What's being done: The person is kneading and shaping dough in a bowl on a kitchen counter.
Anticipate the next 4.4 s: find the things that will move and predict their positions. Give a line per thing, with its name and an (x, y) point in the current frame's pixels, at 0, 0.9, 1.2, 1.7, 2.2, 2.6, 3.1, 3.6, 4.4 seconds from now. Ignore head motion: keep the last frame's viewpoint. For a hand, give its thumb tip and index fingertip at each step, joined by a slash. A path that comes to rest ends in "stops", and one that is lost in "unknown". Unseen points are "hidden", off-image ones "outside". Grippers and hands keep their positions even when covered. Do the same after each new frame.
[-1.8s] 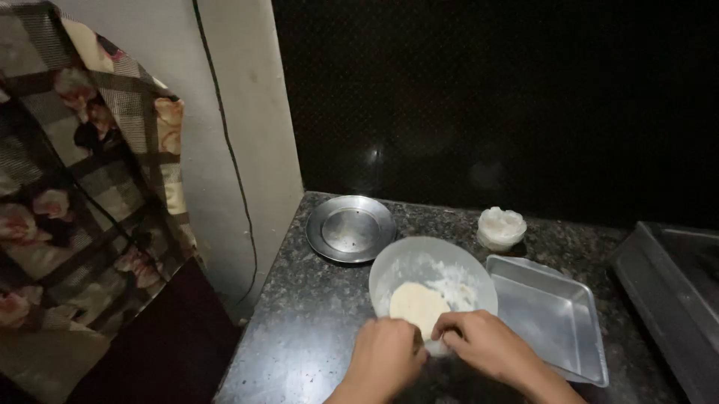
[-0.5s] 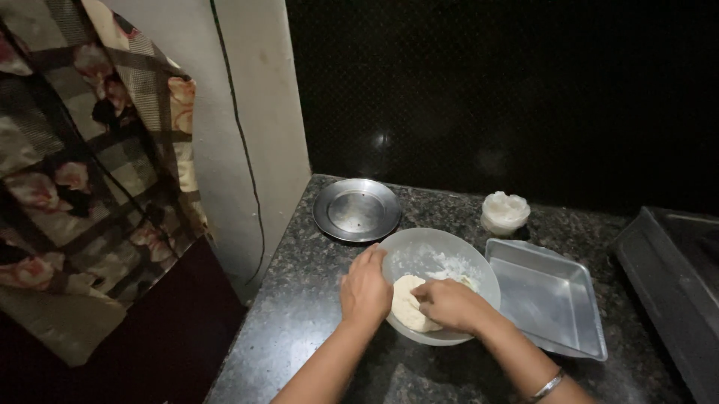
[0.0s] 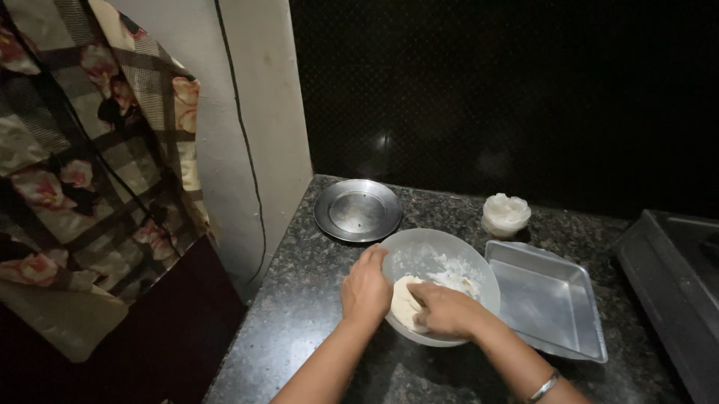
right hand: (419, 318)/(409, 286) (416, 297)/(423, 284) (408, 289)/(412, 286) (401, 306)/(407, 292) (429, 330)/(420, 297) (432, 296)/(432, 284) (423, 299)/(425, 289) (429, 279)/(424, 279) (426, 305)/(423, 290)

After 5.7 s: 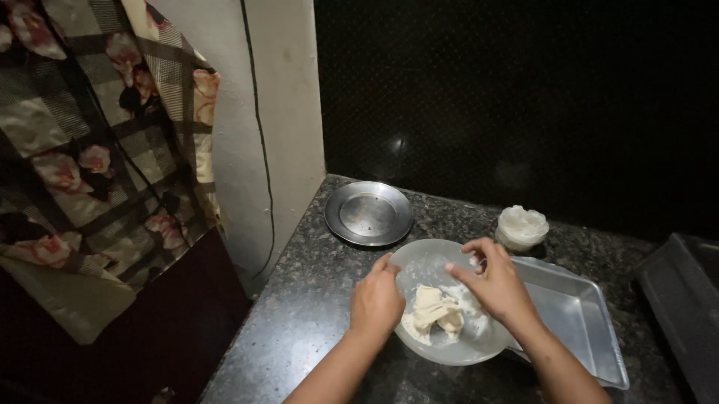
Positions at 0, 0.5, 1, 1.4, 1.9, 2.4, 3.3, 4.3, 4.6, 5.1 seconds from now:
translucent plastic mixing bowl: (452, 302) (451, 301) (452, 302) (457, 305) (465, 310) (520, 297) (502, 310) (470, 314) (460, 314) (458, 313)
lump of pale dough: (434, 313) (426, 313) (431, 313) (431, 310) (436, 307) (487, 291) (519, 270) (438, 294) (436, 310) (417, 325)
left hand: (388, 290)/(398, 270) (388, 287)/(398, 267) (387, 286)/(376, 259) (391, 291)/(396, 280) (401, 276)/(407, 263) (431, 260)/(445, 242) (407, 281)/(417, 283) (401, 292)/(410, 281) (390, 289)/(398, 274) (388, 290)/(394, 273)
right hand: (447, 268)/(466, 252) (431, 319)/(437, 295) (430, 315)/(448, 284) (437, 318)/(442, 290) (448, 303)/(449, 288) (501, 291)/(507, 272) (544, 278)/(533, 237) (436, 288)/(451, 255) (438, 311)/(463, 289) (427, 330)/(425, 320)

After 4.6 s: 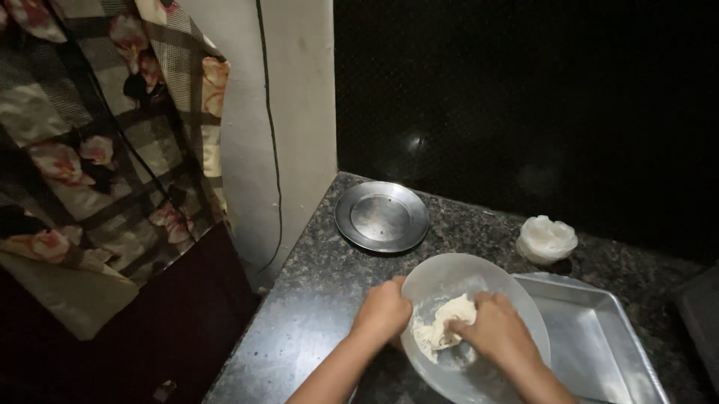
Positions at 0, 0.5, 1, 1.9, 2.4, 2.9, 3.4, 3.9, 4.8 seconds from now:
lump of pale dough: (448, 323) (428, 337) (442, 338) (453, 351) (456, 335) (442, 311) (442, 347) (446, 318) (445, 307)
right hand: (450, 325)/(478, 302) (438, 344)/(436, 333) (452, 343)/(456, 312) (438, 338)/(454, 337) (446, 324)/(458, 317) (459, 297)/(443, 303) (449, 303)/(461, 289) (458, 316)/(440, 298) (462, 310)/(445, 309)

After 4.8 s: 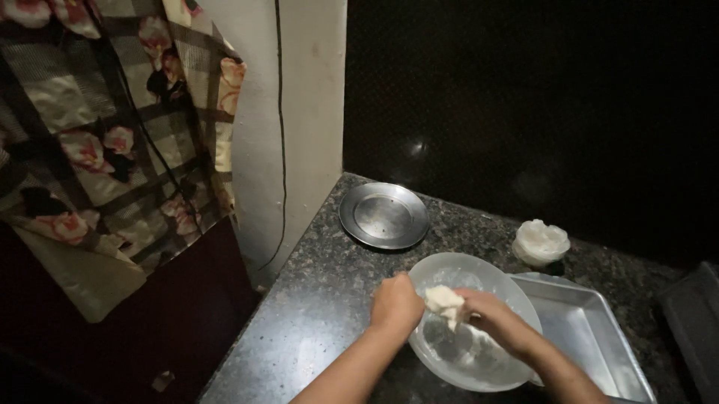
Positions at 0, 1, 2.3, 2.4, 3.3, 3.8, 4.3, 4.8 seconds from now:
lump of pale dough: (444, 304) (435, 339) (459, 316) (456, 314) (454, 306) (462, 334) (449, 301) (456, 317)
right hand: (460, 307)/(444, 306) (455, 331)/(444, 328) (458, 313)/(472, 295) (456, 310)/(463, 284) (478, 295)/(455, 290) (471, 289)/(471, 279) (446, 317)/(449, 287) (442, 319)/(468, 305)

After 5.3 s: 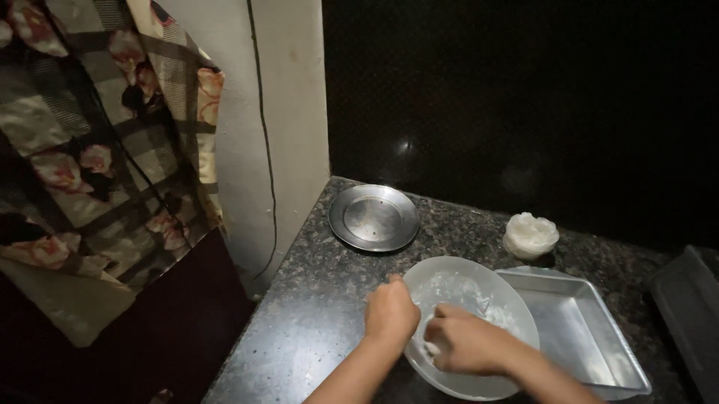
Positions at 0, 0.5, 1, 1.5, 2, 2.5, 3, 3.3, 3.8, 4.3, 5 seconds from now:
lump of pale dough: (436, 347) (443, 333) (453, 350) (452, 311) (436, 335) (449, 311) stops
small white plastic bag of flour: (530, 236) (530, 236) (530, 236) (530, 236) (530, 236) (530, 236) (530, 236) (530, 236) (527, 226) (523, 228) (520, 215)
left hand: (402, 299)/(393, 284) (405, 300)/(398, 287) (401, 295)/(400, 288) (399, 294)/(396, 286) (400, 292)/(396, 283) (401, 294)/(396, 284) (409, 274)/(401, 262) (431, 253)/(425, 240) (493, 240)/(484, 223) (508, 245)/(490, 232) (507, 236)/(497, 224)
right hand: (437, 360)/(428, 340) (433, 341)/(428, 310) (448, 359)/(461, 334) (461, 299)/(469, 277) (435, 356)/(427, 308) (470, 291)/(462, 278) (495, 271)/(481, 247) (518, 247)/(518, 220) (526, 235)/(523, 229) (542, 219)/(538, 213) (522, 213)/(527, 208)

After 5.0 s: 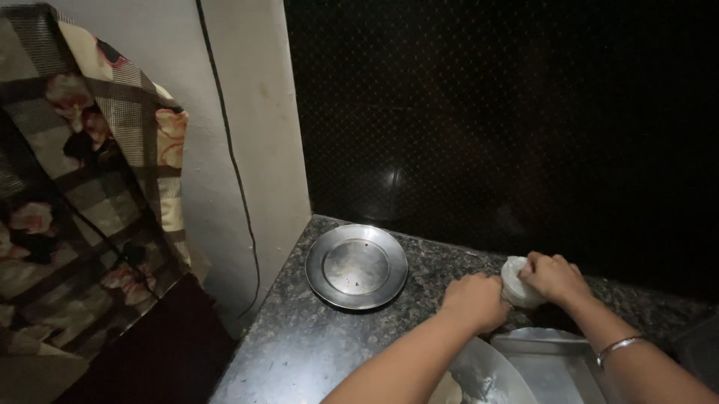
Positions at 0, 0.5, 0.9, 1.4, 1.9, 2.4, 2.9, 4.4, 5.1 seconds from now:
small white plastic bag of flour: (521, 282) (516, 284) (512, 278) (522, 277) (524, 281) (533, 285) (537, 288) (512, 286) (513, 286)
left hand: (507, 309)/(495, 290) (516, 322)/(506, 297) (509, 301)/(502, 280) (501, 273)/(497, 263) (529, 285)/(501, 259) (497, 282)/(502, 247) (507, 270)/(504, 259) (488, 276)/(477, 259) (485, 274)/(473, 260)
right hand: (524, 270)/(529, 262) (515, 288)/(514, 263) (512, 276)/(520, 269) (543, 262)/(539, 252) (524, 276)/(530, 262) (547, 272)/(542, 258) (546, 260)/(542, 250) (522, 294)/(514, 291) (513, 291)/(503, 281)

